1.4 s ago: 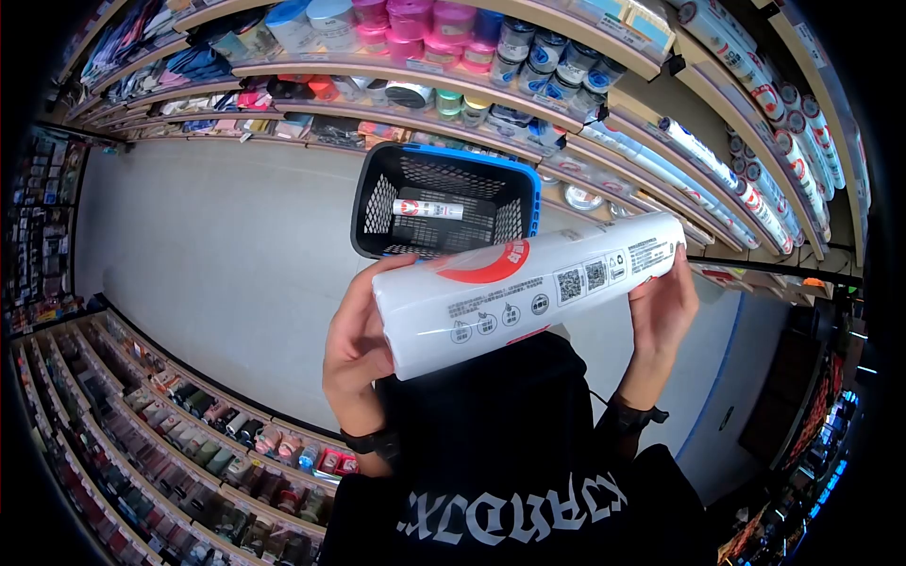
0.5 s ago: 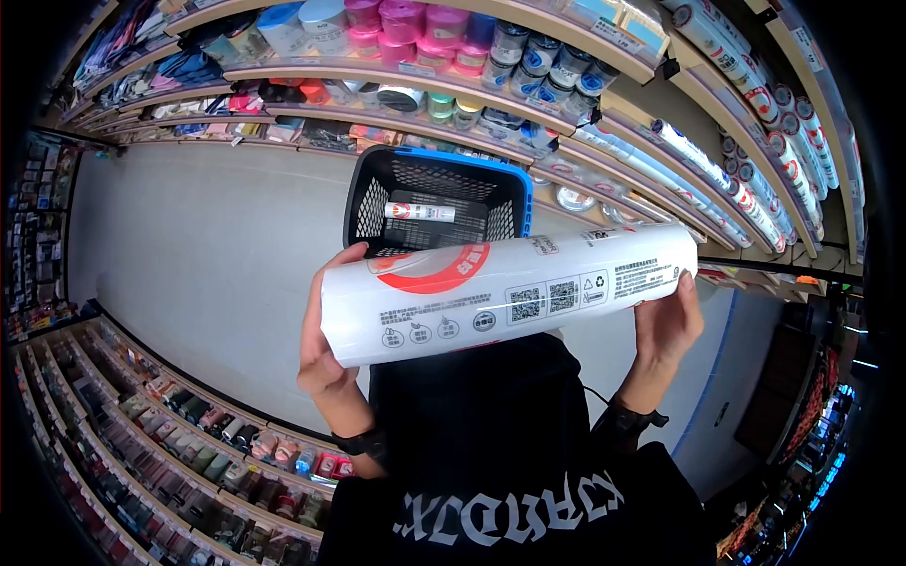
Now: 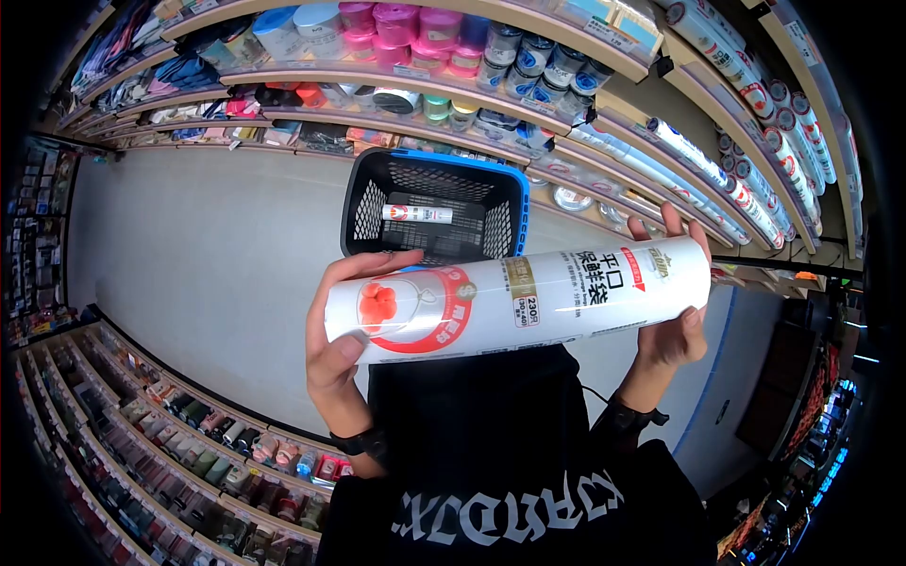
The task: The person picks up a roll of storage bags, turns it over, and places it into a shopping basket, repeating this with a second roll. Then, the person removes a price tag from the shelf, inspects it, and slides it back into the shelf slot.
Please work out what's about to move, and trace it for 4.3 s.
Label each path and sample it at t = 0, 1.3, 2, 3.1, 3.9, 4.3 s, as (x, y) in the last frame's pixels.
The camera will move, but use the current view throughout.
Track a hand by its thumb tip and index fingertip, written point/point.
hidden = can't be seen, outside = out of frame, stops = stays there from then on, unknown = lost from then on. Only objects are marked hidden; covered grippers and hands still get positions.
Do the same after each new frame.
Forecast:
white storage bag roll with red label: (521, 300) (580, 303) (593, 273) (529, 249) (554, 262) (625, 251)
left hand: (359, 343)/(383, 253) (464, 381)/(456, 300) (440, 350)/(478, 294) (496, 382)/(532, 309) (499, 372)/(538, 325) (573, 354)/(594, 296)
right hand: (692, 309)/(688, 214) (722, 313)/(692, 243) (658, 296)/(618, 194) (556, 284)/(561, 197) (575, 296)/(556, 239) (636, 293)/(624, 229)

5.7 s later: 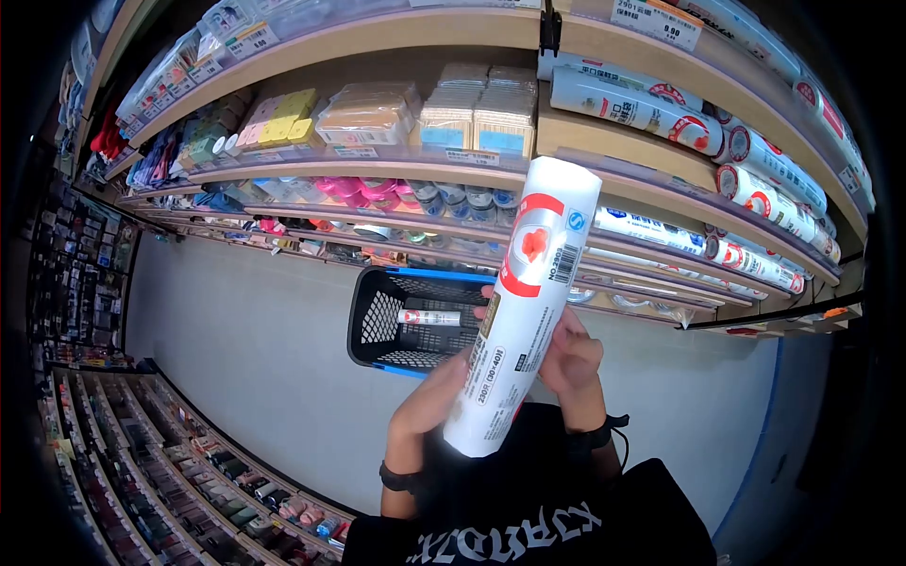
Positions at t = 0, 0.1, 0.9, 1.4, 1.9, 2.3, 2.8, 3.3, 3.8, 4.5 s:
white storage bag roll with red label: (522, 308) (527, 306) (535, 320) (541, 319) (522, 309) (522, 304) (508, 394) (498, 391) (493, 391) (458, 351)
left hand: (470, 361)/(496, 346) (469, 364)/(497, 345) (470, 399)/(485, 353) (475, 386)/(492, 352) (483, 399)/(489, 346) (496, 405)/(493, 342) (487, 373)/(470, 313) (489, 376)/(468, 312) (492, 379)/(469, 309) (477, 392)/(449, 344)
right hand: (557, 328)/(514, 279) (560, 328)/(507, 276) (572, 320)/(492, 274) (582, 323)/(508, 277) (542, 325)/(494, 289) (525, 342)/(503, 291) (493, 401)/(472, 330) (491, 391)/(468, 324) unknown

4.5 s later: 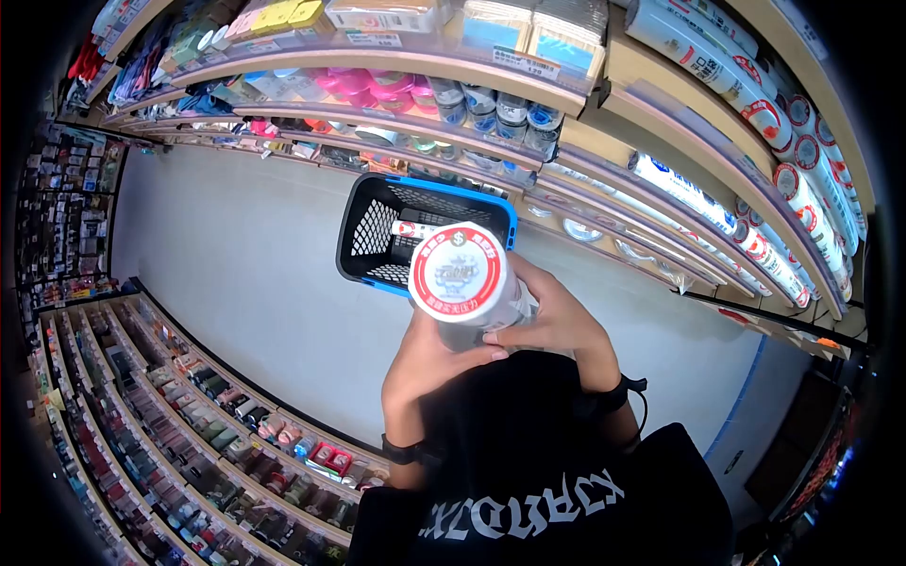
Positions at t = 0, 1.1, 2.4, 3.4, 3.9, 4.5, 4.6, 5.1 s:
white storage bag roll with red label: (473, 287) (424, 256) (426, 248) stops
white storage bag roll with red label: (712, 68) (712, 68) (712, 68) (712, 68) (712, 68) (714, 83) stops
left hand: (501, 349)/(471, 284) (394, 236)/(400, 244) (409, 242)/(420, 251) (363, 219)/(380, 222) (616, 65)/(611, 65) (669, 56)/(637, 22) (673, 62)/(637, 24) (683, 85)/(663, 34)
right hand: (495, 342)/(482, 260) (453, 251)/(459, 260) (455, 233)/(452, 236) (655, 302)/(654, 301) (799, 190)/(792, 181) (773, 130)/(775, 118) (772, 133)/(781, 119) (744, 129)/(762, 94)

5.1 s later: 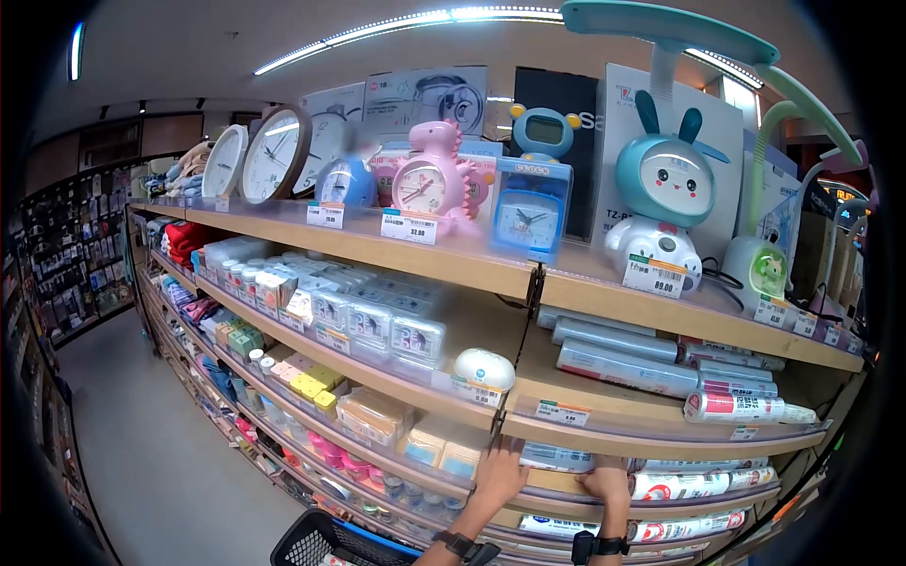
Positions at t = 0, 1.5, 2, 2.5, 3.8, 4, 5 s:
white storage bag roll with red label: (556, 458) (548, 525) outside outside (294, 556) (290, 549) outside
left hand: (526, 470)/(517, 442) (447, 542)/(431, 495) outside/(261, 538) unknown
right hand: (578, 476)/(592, 446) (588, 546)/(617, 513) outside outside outside/(294, 552) outside/(290, 559) outside/(312, 563)

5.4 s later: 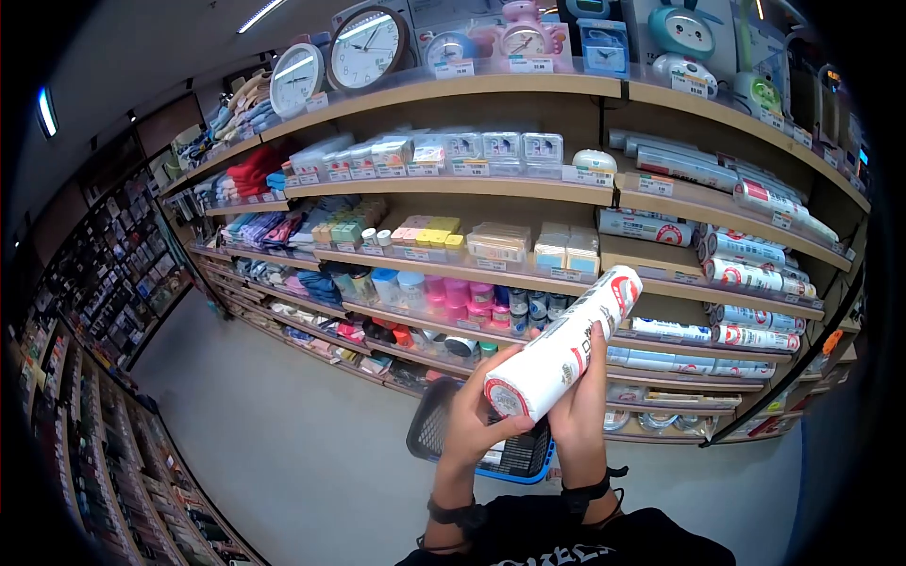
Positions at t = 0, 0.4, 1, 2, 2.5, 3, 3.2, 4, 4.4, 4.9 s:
white storage bag roll with red label: (565, 347) (547, 344) (454, 366) (549, 362) (608, 342) (649, 350) (655, 350) (620, 333) (623, 335) (645, 325)
left hand: (532, 421)/(511, 351) (415, 407)/(453, 350) (346, 427)/(354, 359) (429, 373)/(453, 333) (436, 383)/(459, 327) (480, 402)/(506, 337) (503, 386)/(513, 337) (510, 372)/(478, 330) (504, 398)/(494, 335) (485, 399)/(513, 311)
right hand: (601, 329)/(568, 318) (563, 361)/(547, 328) (631, 329)/(585, 295) (681, 361)/(663, 333) (729, 332)/(702, 295) (751, 337)/(728, 297) (756, 341)/(735, 302) (723, 316)/(694, 280) (725, 319)/(695, 281) (747, 331)/(715, 280)

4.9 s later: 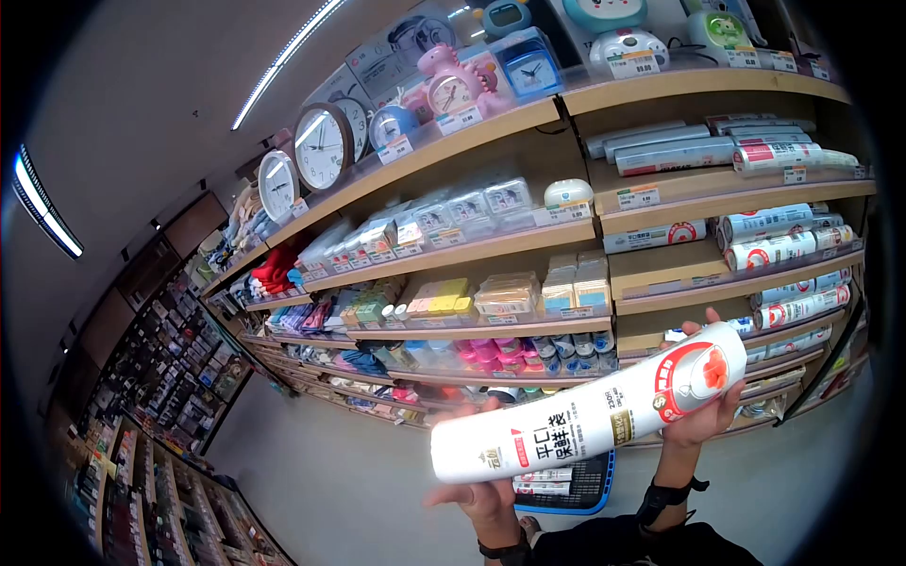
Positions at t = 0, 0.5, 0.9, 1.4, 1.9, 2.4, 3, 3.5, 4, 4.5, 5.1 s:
white storage bag roll with red label: (592, 413) (612, 390) (603, 395) (596, 394) (599, 395) (599, 405) (590, 407) (492, 449) (486, 424) (544, 379) (544, 362)
left hand: (418, 498)/(452, 415) (435, 433)/(471, 382) (434, 438)/(470, 384) (434, 437)/(463, 385) (446, 435)/(479, 390) (441, 445)/(476, 401) (481, 469)/(455, 413) (388, 427)/(410, 380) (391, 354)/(446, 306) (520, 420)/(524, 376) (520, 402)/(527, 364)
right hand: (746, 381)/(709, 312) (764, 365)/(730, 314) (762, 368)/(722, 312) (749, 361)/(709, 312) (745, 352)/(707, 313) (747, 356)/(708, 319) (731, 360)/(699, 327) (633, 432)/(580, 433) (532, 441)/(500, 431) (580, 397)/(535, 407) (586, 375)/(544, 386)

